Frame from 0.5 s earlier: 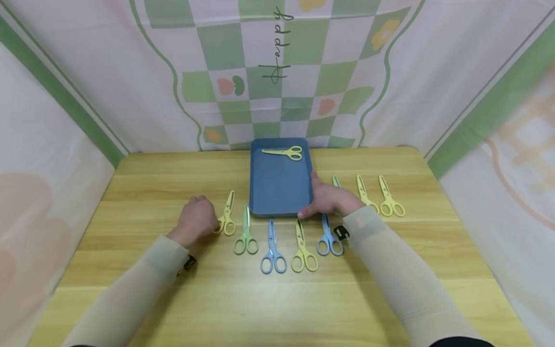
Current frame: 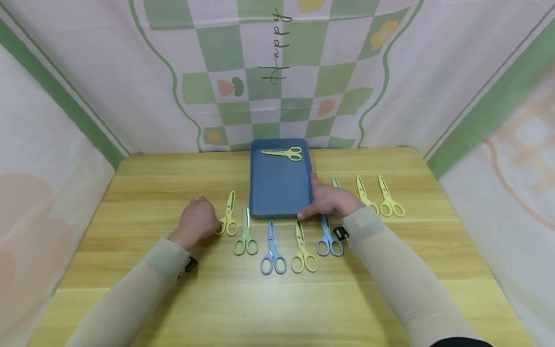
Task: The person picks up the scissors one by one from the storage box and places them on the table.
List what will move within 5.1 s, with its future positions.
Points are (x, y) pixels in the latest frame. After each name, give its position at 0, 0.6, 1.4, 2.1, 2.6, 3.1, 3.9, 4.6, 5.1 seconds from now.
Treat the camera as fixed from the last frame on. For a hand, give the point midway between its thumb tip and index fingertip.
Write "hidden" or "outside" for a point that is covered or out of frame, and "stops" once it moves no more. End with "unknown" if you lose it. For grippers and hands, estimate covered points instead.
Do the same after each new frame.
yellow scissors: (285, 153) (285, 153) (285, 153) (287, 153) (285, 153) (286, 164) (284, 178) stops
left hand: (224, 227) (225, 226) (295, 156) (306, 159) (305, 162) (295, 168) (294, 176) (285, 174) (285, 173)

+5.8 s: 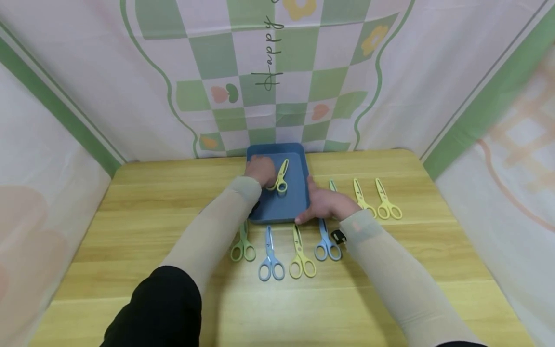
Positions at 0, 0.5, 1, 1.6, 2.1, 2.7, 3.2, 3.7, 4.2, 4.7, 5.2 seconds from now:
yellow scissors: (281, 177) (281, 173) (259, 182) (213, 202) (195, 223) (200, 222) stops
left hand: (279, 178) (274, 180) (252, 190) (205, 212) (188, 229) (195, 233) (197, 234) (197, 232) (198, 234) stops

